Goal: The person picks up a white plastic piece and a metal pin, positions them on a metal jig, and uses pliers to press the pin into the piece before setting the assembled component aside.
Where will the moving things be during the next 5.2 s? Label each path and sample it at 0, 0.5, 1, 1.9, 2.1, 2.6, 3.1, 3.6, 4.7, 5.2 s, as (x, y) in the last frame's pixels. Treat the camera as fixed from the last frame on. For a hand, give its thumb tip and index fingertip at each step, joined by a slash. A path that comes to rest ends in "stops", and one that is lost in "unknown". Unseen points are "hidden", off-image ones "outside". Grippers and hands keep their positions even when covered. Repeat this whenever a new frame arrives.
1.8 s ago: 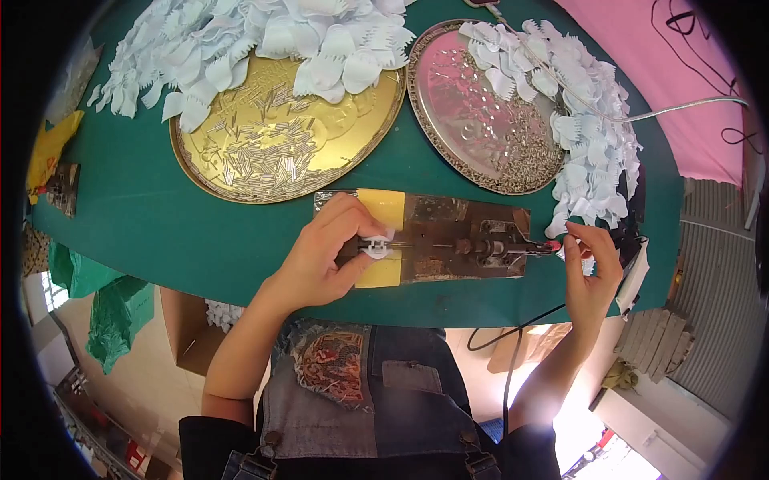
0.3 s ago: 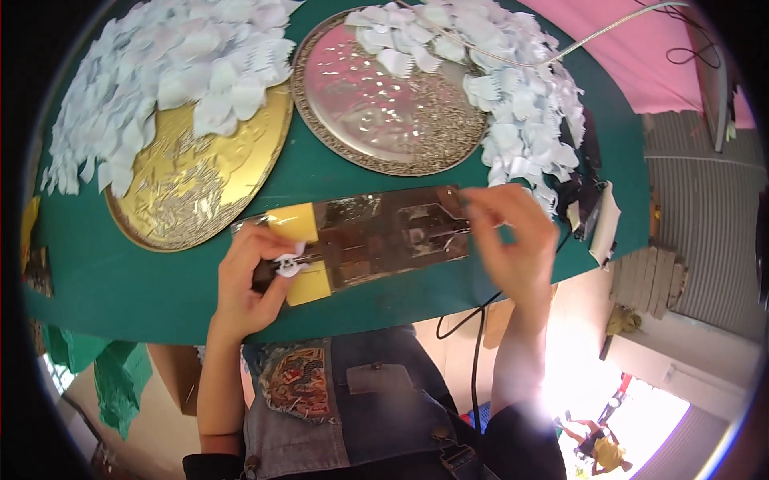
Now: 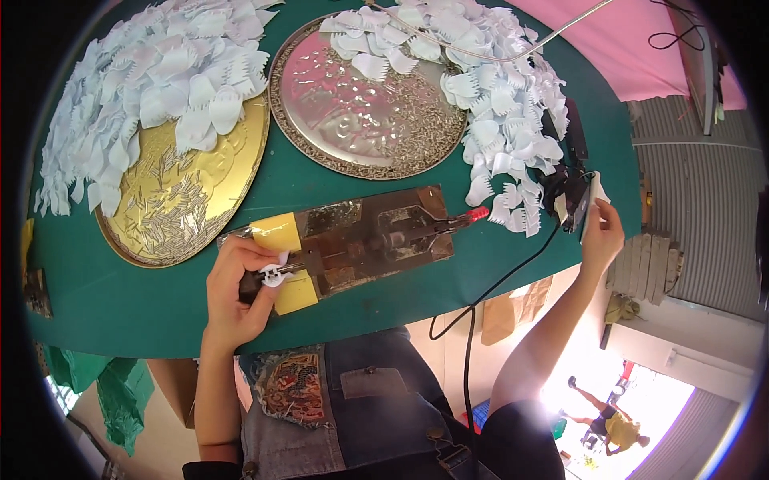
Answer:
black pen: hidden (602, 241) (612, 244) (298, 244) (295, 246) (284, 274) (461, 256) (610, 218) (583, 198) (583, 203)
white paper card: (596, 202) (594, 216) (594, 216) (594, 216) (594, 216) (594, 216) (594, 216) (594, 216) (580, 209) (583, 221)
white plastic claw clip: (274, 274) (264, 273) (253, 272) (284, 270) (288, 268) (290, 269) (290, 266) (271, 272) (267, 273) (277, 269)
left hand: (273, 280)/(271, 265) (267, 275)/(260, 266) (254, 278)/(247, 266) (285, 280)/(277, 264) (289, 277)/(281, 261) (289, 279)/(282, 264) (286, 274)/(279, 262) (273, 275)/(269, 267) (274, 274)/(262, 270) (281, 274)/(273, 264)
right hand: (593, 206)/(597, 199) (596, 244)/(604, 251) (604, 249)/(603, 243) (293, 276)/(283, 255) (300, 269)/(288, 250) (301, 276)/(288, 262) (433, 249)/(429, 232) (596, 227)/(591, 228) (573, 210)/(578, 203) (529, 224)/(528, 202)

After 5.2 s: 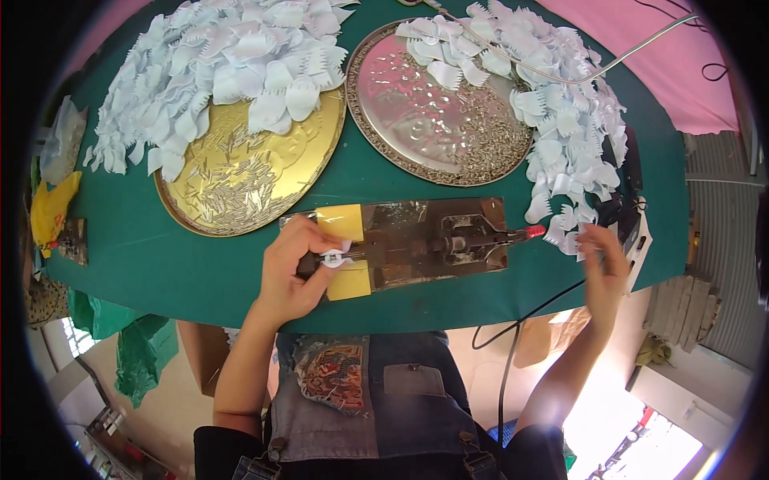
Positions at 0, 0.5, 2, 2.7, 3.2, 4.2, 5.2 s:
red-handled press lever: (533, 232) (541, 230) (529, 229) (528, 234) (572, 237) (532, 230) (532, 230)
white plastic claw clip: (335, 257) (336, 258) (318, 260) (336, 256) (337, 259) (338, 262) hidden
left hand: (338, 262)/(332, 251) (339, 261)/(332, 253) (323, 261)/(318, 253) (333, 262)/(332, 249) (340, 260)/(332, 252) (348, 265)/(336, 252) (174, 172)/(157, 170)
right hand: (581, 247)/(582, 226) (524, 237)/(531, 223) (633, 250)/(634, 249) (523, 248)/(523, 221) (602, 209)/(583, 226) (568, 220)/(564, 211) (575, 245)/(571, 236)

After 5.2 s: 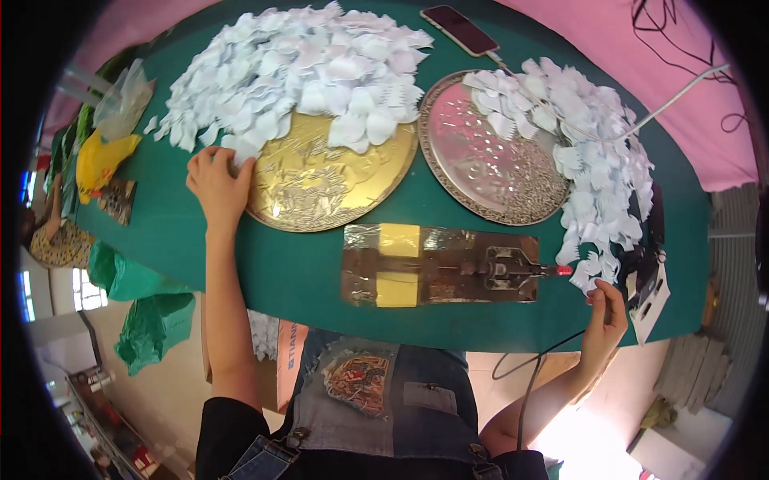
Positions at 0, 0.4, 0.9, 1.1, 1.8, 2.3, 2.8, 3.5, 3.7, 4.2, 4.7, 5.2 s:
white toothed plastic clip half: (216, 156) (384, 220) (411, 256) (393, 262) (381, 231) (391, 295) (406, 279) (399, 275) (398, 276) (401, 275) (396, 275) (392, 275)
white toothed plastic clip half: hidden hidden hidden hidden (588, 240) (590, 247) (487, 248) (399, 257) (403, 256) (402, 259) stops
left hand: (248, 160)/(231, 154) (372, 219)/(384, 210) (401, 270)/(410, 254) (394, 277)/(398, 258) (373, 234)/(372, 228) (397, 319)/(396, 305) (390, 284)/(398, 274) (389, 279)/(383, 250) (392, 280)/(386, 250) (392, 281)/(391, 246) (391, 280)/(391, 249) (389, 281)/(391, 255)
right hand: (599, 291)/(597, 282) (600, 277)/(597, 269) (598, 282)/(595, 275) (609, 273)/(608, 266) (572, 261)/(580, 248) (590, 253)/(597, 234) (497, 250)/(497, 237) (413, 263)/(414, 252) (405, 262)/(410, 253) (413, 273)/(403, 259) (415, 276)/(409, 264) (412, 283)/(407, 273)

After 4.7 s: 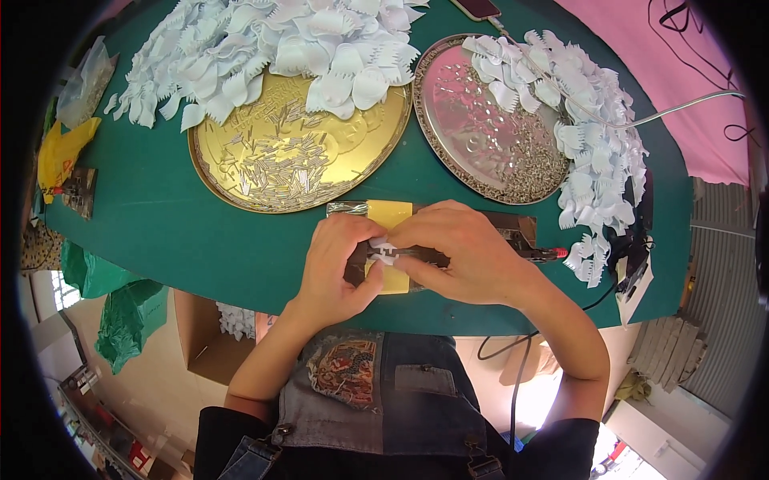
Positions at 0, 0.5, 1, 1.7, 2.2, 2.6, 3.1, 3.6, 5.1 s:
thin metal pin: hidden hidden hidden (346, 182) (397, 251) (406, 252) stops
small metal spring: hidden hidden hidden hidden hidden hidden (495, 170) (443, 214) (390, 248)
right hand: (404, 262)/(398, 247) (401, 269)/(396, 259) (396, 258)/(404, 251) (363, 171)/(370, 164) (421, 257)/(420, 250) (471, 203)/(473, 196) (500, 176)/(507, 166) (463, 205)/(465, 200) (401, 253)/(402, 247)

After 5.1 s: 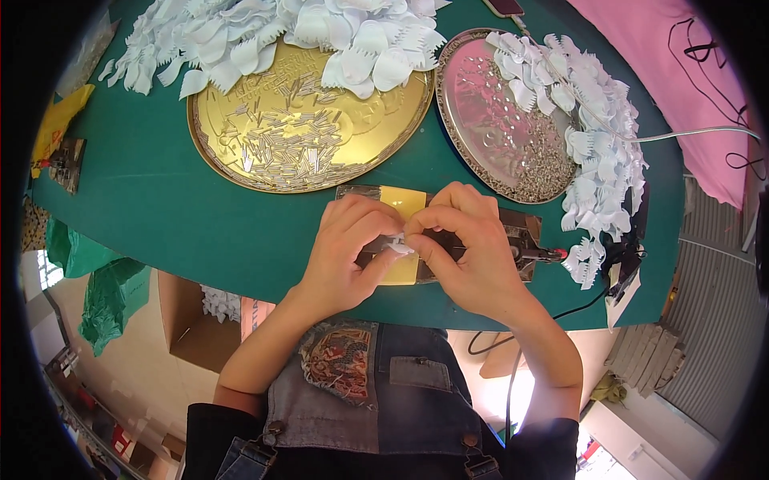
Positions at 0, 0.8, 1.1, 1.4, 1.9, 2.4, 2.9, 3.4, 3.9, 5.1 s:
red-handled press lever: (559, 254) (559, 254) (559, 254) (559, 254) (559, 254) (559, 254) (559, 254) (574, 260) hidden (560, 255)
small metal spring: (402, 239) (402, 238) (399, 240) (398, 240) (397, 239) (396, 238) (401, 240) (397, 241) (387, 233) hidden
right hand: (414, 244)/(415, 238) (414, 244)/(415, 240) (414, 257)/(413, 244) (423, 269)/(411, 244) (423, 272)/(419, 257) (423, 270)/(417, 253) (464, 244)/(463, 224) (573, 238)/(567, 251) (558, 222)/(568, 215) (595, 256)/(593, 247)

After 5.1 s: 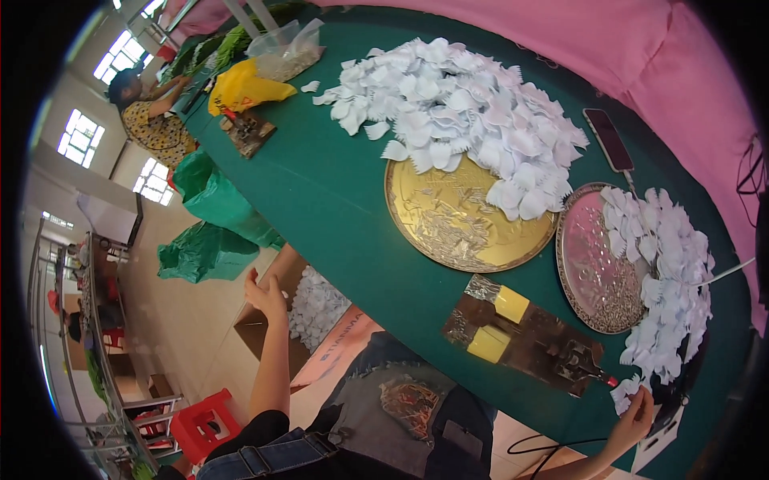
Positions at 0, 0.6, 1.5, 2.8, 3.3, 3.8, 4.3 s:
white toothed plastic clip half: (395, 151) (441, 159) (466, 322) (479, 342) (482, 338) (488, 343) (493, 346)
white toothed plastic clip half: hidden hidden hidden (607, 269) (505, 313) (502, 323) (505, 325)
left hand: (272, 275)/(255, 268) (435, 166)/(450, 144) (481, 316)/(491, 309) (488, 338)/(493, 329) (490, 328)/(496, 303) (490, 333)/(498, 313) (487, 334)/(497, 317)
right hand: (640, 394)/(641, 387) (622, 408)/(621, 403) (640, 341)/(640, 337) (606, 274)/(608, 252) (508, 325)/(511, 310) (513, 330)/(512, 325) (504, 253)/(504, 248)

